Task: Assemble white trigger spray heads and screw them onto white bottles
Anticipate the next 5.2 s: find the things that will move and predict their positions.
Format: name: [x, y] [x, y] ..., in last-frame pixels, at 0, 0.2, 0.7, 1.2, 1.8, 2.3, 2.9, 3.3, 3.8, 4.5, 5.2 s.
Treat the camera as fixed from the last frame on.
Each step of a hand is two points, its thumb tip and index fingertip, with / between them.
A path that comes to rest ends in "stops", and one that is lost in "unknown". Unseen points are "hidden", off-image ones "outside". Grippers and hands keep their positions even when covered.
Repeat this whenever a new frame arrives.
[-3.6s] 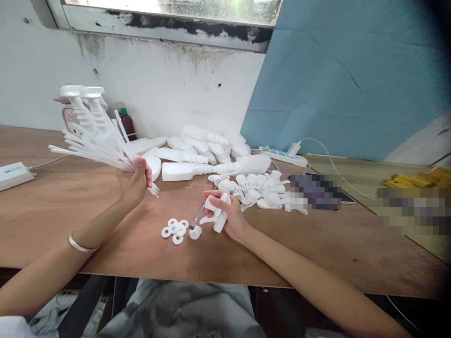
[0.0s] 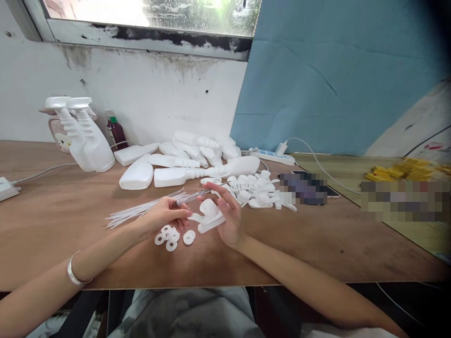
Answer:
clear-handled screwdriver: [193, 196] [221, 181] [259, 260] [219, 272] [208, 220] [211, 226] [207, 230] [208, 225] [210, 221] [215, 207] [214, 203]
white trigger spray head: [209, 217] [201, 215] [181, 242] [183, 245] [176, 198] [178, 203] [178, 206] [178, 206] [179, 207] [179, 212] [179, 216]
left hand: [195, 213]/[188, 218] [188, 210]/[182, 214] [166, 241]/[158, 251] [170, 245]/[163, 257] [189, 207]/[190, 200] [183, 208]/[187, 199] [180, 210]/[185, 202] [182, 210]/[185, 202] [182, 211]/[181, 206] [183, 215]/[185, 211] [183, 222]/[185, 214]
right hand: [220, 197]/[209, 185] [236, 188]/[236, 172] [233, 246]/[216, 241] [194, 257]/[195, 254] [187, 203]/[187, 203] [196, 209]/[200, 206] [194, 215]/[191, 217] [195, 213]/[194, 215] [191, 212]/[195, 215] [192, 207]/[202, 206] [194, 209]/[203, 206]

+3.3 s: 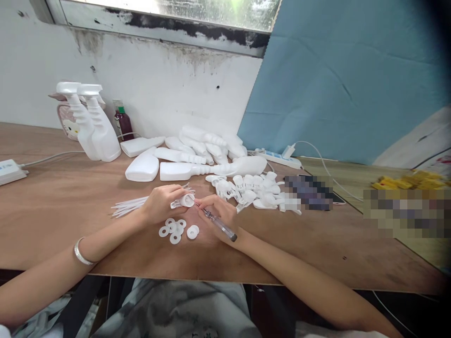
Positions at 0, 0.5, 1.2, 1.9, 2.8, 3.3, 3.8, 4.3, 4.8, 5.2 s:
clear-handled screwdriver: [215, 221] [216, 217] [223, 203] [223, 200] [224, 208] [223, 212] [222, 206] [221, 200] [203, 195] [200, 204]
white trigger spray head: [184, 200] [184, 201] [184, 206] [184, 211] [184, 214] [183, 214] [184, 214] [184, 212] [183, 201] [183, 200]
left hand: [187, 204]/[190, 197] [187, 206]/[186, 200] [188, 209]/[190, 206] [188, 216]/[189, 209] [187, 220]/[190, 210] [186, 218]/[189, 209] [186, 218]/[190, 210] [186, 217]/[192, 208] [185, 206]/[187, 197] [185, 205]/[186, 197]
right hand: [201, 208]/[200, 210] [198, 207]/[201, 211] [199, 202]/[209, 202] [200, 205]/[209, 202] [199, 211]/[208, 210] [199, 212]/[206, 213] unknown

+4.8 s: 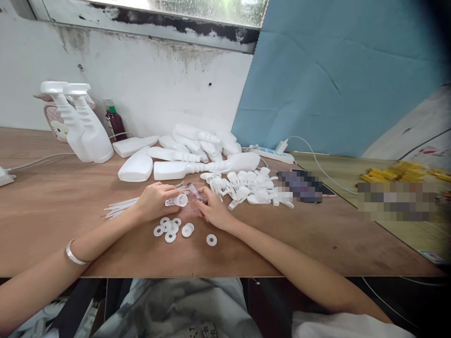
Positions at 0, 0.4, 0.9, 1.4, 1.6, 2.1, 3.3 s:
clear-handled screwdriver: [195, 192] [193, 202] stops
white trigger spray head: [178, 200] [177, 199] [173, 190] [173, 191] [173, 192] [178, 208] [264, 203]
left hand: [180, 205]/[182, 196] [179, 204]/[180, 196] [182, 194]/[185, 186] [182, 195]/[186, 188] [182, 196]/[184, 186] [185, 213]/[189, 190] [185, 207]/[191, 194]
right hand: [194, 199]/[195, 196] [198, 207]/[196, 203] [208, 245]/[199, 231] [195, 240]/[190, 227] [183, 219]/[188, 206] [183, 214]/[177, 205] [278, 208]/[280, 198]

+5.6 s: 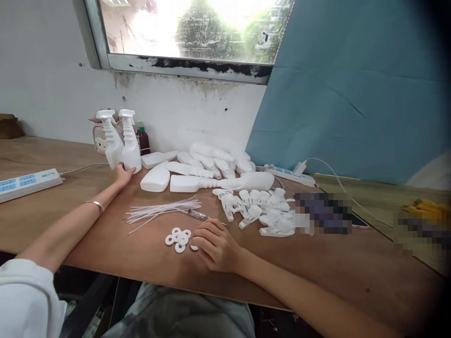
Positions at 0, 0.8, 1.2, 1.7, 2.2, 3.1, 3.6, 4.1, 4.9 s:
white plastic bottle: [131, 150] [183, 169] [177, 185] [162, 205] [169, 192] [172, 161] hidden hidden [186, 161]
white trigger spray head with dip tube: [127, 115] [240, 194] [245, 204] [232, 210] [230, 216] [211, 237] [209, 273] [211, 266] [214, 240]
left hand: [137, 168]/[128, 168] [151, 172]/[153, 168] [156, 183]/[145, 170] [150, 197]/[152, 184] [161, 187]/[155, 179] [167, 144]/[161, 152] unknown
right hand: [199, 245]/[192, 245] [249, 187]/[231, 188] [230, 203]/[230, 195] [221, 211]/[220, 207] [218, 212]/[218, 209] [202, 247]/[202, 249] [196, 288]/[194, 284] [197, 279]/[193, 274] [202, 253]/[198, 249]

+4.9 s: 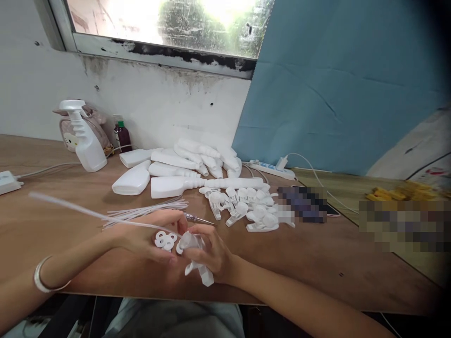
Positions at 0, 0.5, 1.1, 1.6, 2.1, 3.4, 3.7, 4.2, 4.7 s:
white trigger spray head with dip tube: [196, 256] [195, 248] [199, 230] [198, 227] [197, 227] [200, 226] [197, 228] stops
left hand: [177, 252]/[183, 235] [182, 233]/[173, 241] [182, 231]/[191, 222] [183, 227]/[190, 222] [181, 228]/[189, 223] [179, 232]/[183, 230] [178, 230]/[183, 227] [176, 226]/[180, 226] [177, 229]/[181, 229]
right hand: [188, 259]/[184, 255] [186, 252]/[185, 238] [186, 240]/[191, 229] [187, 235]/[193, 224] [187, 235]/[189, 224] [197, 215]/[194, 217] [192, 223]/[192, 219] [190, 225]/[191, 221] [186, 232]/[191, 223]

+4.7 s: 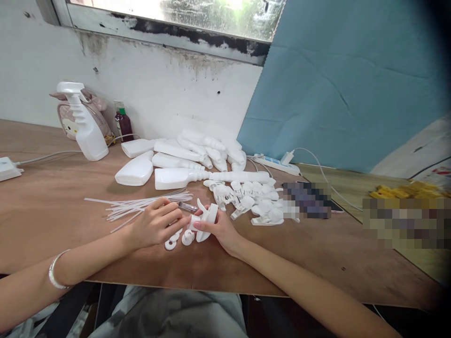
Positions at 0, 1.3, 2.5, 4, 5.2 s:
white trigger spray head with dip tube: [204, 222] [206, 224] [206, 233] [207, 218] [206, 221]
left hand: [184, 221]/[188, 221] [182, 218]/[187, 221] [190, 224]/[189, 230] [190, 221]/[188, 218] [191, 228]/[192, 213]
right hand: [193, 224]/[197, 216] [191, 234]/[200, 226] [199, 244]/[203, 250] [198, 216]/[202, 211] [194, 228]/[190, 215]

